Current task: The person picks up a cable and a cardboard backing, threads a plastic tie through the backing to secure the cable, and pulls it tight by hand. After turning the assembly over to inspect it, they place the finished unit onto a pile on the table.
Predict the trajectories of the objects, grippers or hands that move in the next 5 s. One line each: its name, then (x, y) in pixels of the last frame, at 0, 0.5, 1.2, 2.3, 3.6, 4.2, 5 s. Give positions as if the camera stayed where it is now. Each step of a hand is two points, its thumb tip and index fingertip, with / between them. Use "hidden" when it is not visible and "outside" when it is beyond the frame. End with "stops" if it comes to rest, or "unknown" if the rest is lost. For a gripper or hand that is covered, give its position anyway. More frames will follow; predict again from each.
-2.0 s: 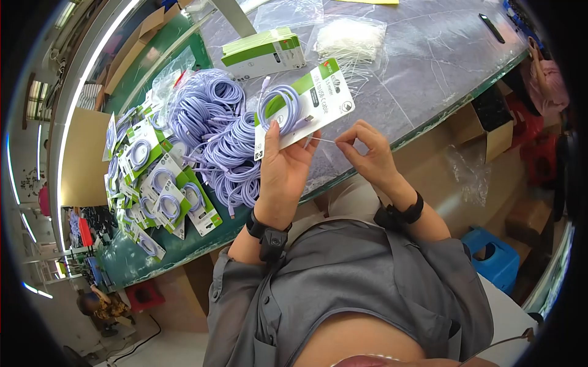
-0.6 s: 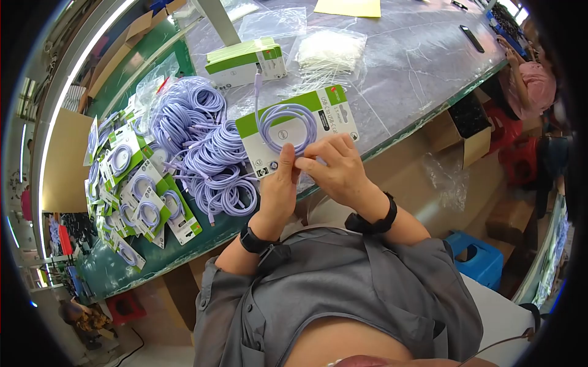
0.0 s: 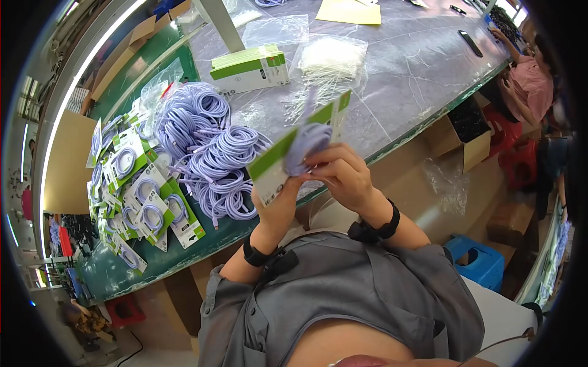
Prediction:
green and white cardboard backing card: (299, 147) (339, 177) (347, 190) (348, 207) (291, 147) (286, 147) (276, 141)
coiled lavender cable: (308, 149) hidden hidden hidden (288, 149) (284, 151) (278, 148)
left hand: (301, 172)/(292, 159) (317, 186)/(322, 176) (314, 196)/(303, 176) (320, 210)/(318, 198) (290, 167)/(290, 156) (287, 170)/(279, 154) (282, 166)/(266, 149)
right hand: (312, 177)/(318, 172) (322, 181)/(317, 160) (309, 179)/(291, 164) (298, 201)/(286, 182) (307, 163)/(306, 159) (310, 165)/(309, 156) (309, 169)/(303, 158)

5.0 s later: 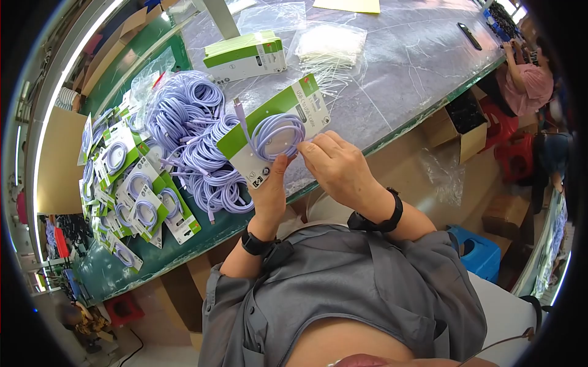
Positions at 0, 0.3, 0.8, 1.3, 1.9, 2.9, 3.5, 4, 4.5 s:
green and white cardboard backing card: (275, 129) (275, 131) (272, 130) (271, 131) (280, 138) (280, 135) (276, 144) (274, 152) (278, 160)
coiled lavender cable: (277, 137) (277, 137) (271, 138) (274, 140) (286, 146) (270, 140) (277, 143) (273, 148) (284, 159)
white plastic zip tie: (298, 150) (295, 151) (285, 166) (290, 154) hidden (287, 157) hidden hidden hidden
left hand: (281, 156)/(264, 138) (279, 156)/(264, 139) (273, 160)/(259, 143) (276, 158)/(264, 141) (285, 164)/(273, 151) (269, 163)/(266, 147) (275, 169)/(271, 150) (282, 173)/(278, 155) (287, 181)/(276, 160)
right hand: (312, 159)/(305, 148) (309, 158)/(302, 147) (299, 170)/(300, 164) (302, 156)/(302, 150) (298, 154)/(295, 148) (325, 136)/(324, 119) (308, 165)/(297, 158) (298, 173)/(289, 159) (293, 146)/(285, 135)

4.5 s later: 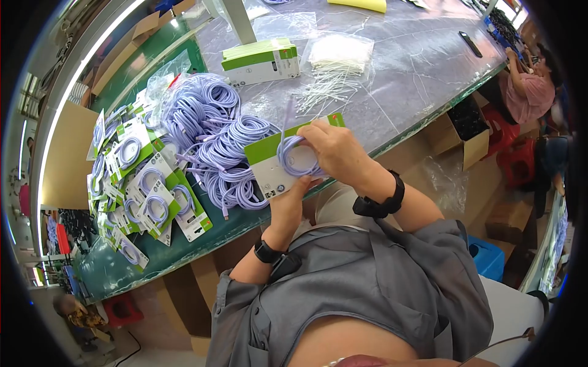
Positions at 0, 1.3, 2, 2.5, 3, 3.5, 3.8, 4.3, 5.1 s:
green and white cardboard backing card: (296, 155) (303, 151) (319, 165) (312, 150) stops
coiled lavender cable: (301, 155) (310, 158) (320, 176) (319, 158) (318, 153) stops
left hand: (303, 176)/(293, 157) (302, 169)/(299, 156) (312, 172)/(311, 160) (298, 166)/(304, 157) (305, 173)/(300, 163) (303, 175)/(295, 172) (301, 167)/(306, 159) (306, 168)/(312, 161) (309, 171)/(317, 164)
right hand: (311, 142)/(304, 131) (319, 188)/(316, 180) (324, 165)/(322, 154) (322, 182)/(323, 174) (322, 170)/(323, 163) (323, 171)/(323, 165) (324, 170)/(324, 164) (326, 170)/(327, 165) (327, 171)/(329, 165)

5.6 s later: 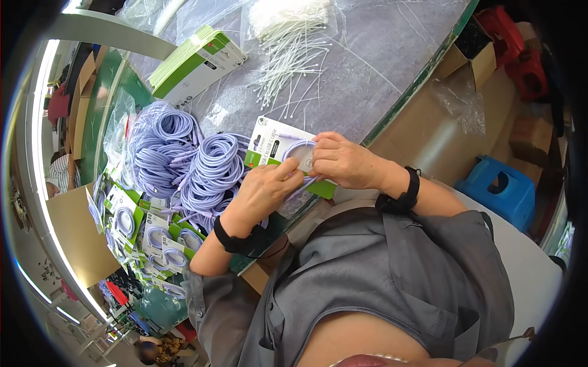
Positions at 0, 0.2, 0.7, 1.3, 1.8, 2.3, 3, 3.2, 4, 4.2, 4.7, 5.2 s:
green and white cardboard backing card: (291, 156) (290, 153) (285, 166) (292, 184) (313, 184) (315, 189) (296, 162) (296, 161) (296, 165) (295, 167) (296, 176) (308, 181)
coiled lavender cable: (301, 159) (302, 156) (303, 167) (303, 183) (320, 190) (322, 195) (293, 162) (293, 160) (295, 174) (294, 176) (297, 176) (319, 185)
left hand: (291, 185)/(297, 178) (290, 178)/(293, 172) (289, 204)/(300, 189) (284, 207)/(303, 183) (303, 202)/(308, 187) (308, 202)/(306, 179) (318, 168)/(309, 170) (318, 170)/(310, 171) (313, 195)/(312, 190) (311, 195)/(312, 190) (314, 197)/(314, 191) (293, 200)/(295, 183)
right hand: (319, 180)/(321, 174) (320, 178)/(319, 171) (326, 178)/(325, 173) (322, 204)/(314, 196) (322, 172)/(307, 162) (323, 184)/(318, 173) (305, 146)/(316, 140) (305, 144)/(316, 139) (314, 141)/(305, 121) (311, 144)/(304, 120) (306, 169)/(304, 127) (323, 167)/(303, 119)

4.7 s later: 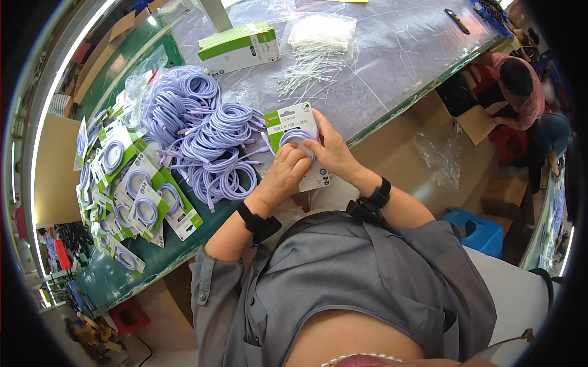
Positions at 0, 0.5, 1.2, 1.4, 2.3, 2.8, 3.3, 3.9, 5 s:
green and white cardboard backing card: (297, 147) (312, 140) (300, 124) (302, 125) (325, 151) (306, 136) (296, 138) (252, 145) (272, 84)
coiled lavender cable: (298, 147) (319, 145) (313, 128) (311, 127) (333, 155) (311, 135) (308, 134) (257, 141) (263, 97)
white plastic zip tie: hidden hidden hidden hidden hidden hidden hidden (322, 92) (308, 120)
left hand: (306, 170)/(309, 162) (297, 150)/(300, 140) (292, 144)/(295, 130) (292, 144)/(296, 132) (305, 160)/(312, 150) (291, 150)/(297, 140) (294, 155)/(296, 143) (247, 166)/(241, 152) (259, 124)/(271, 120)
right hand: (307, 142)/(313, 110) (327, 128)/(320, 95) (328, 149)/(319, 144) (324, 150)/(315, 144) (321, 151)/(314, 145) (323, 160)/(315, 149) (317, 155)/(314, 151) (336, 94)/(335, 92) (324, 124)/(326, 120)

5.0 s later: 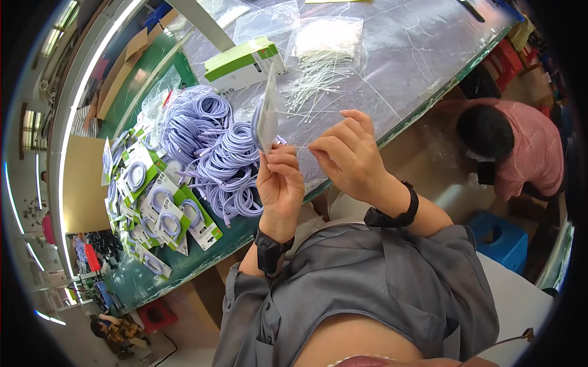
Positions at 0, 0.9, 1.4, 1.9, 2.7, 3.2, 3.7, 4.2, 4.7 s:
green and white cardboard backing card: (268, 110) (274, 111) (288, 121) (283, 140) (279, 156) (282, 185) (285, 163) (272, 156) (302, 180)
coiled lavender cable: (260, 124) (266, 125) (294, 118) (298, 138) (291, 171) (293, 171) (295, 172) (289, 145) hidden
white plastic zip tie: (301, 148) (280, 153) (299, 156) (290, 155) (270, 126) (316, 136) (275, 130) (244, 132) hidden
left hand: (259, 151)/(270, 147) (265, 155)/(278, 144) (278, 153)/(288, 139) (284, 165)/(282, 148) (271, 177)/(259, 164) (265, 192)/(251, 184) (276, 186)/(257, 171) (266, 178)/(255, 168) (283, 191)/(273, 182)
right hand: (320, 150)/(319, 147) (299, 160)/(294, 152) (334, 139)/(332, 125) (307, 156)/(291, 149) (292, 171)/(294, 173) (299, 171)/(290, 155) (299, 171)/(305, 165) (287, 171)/(283, 162) (295, 174)/(297, 157)

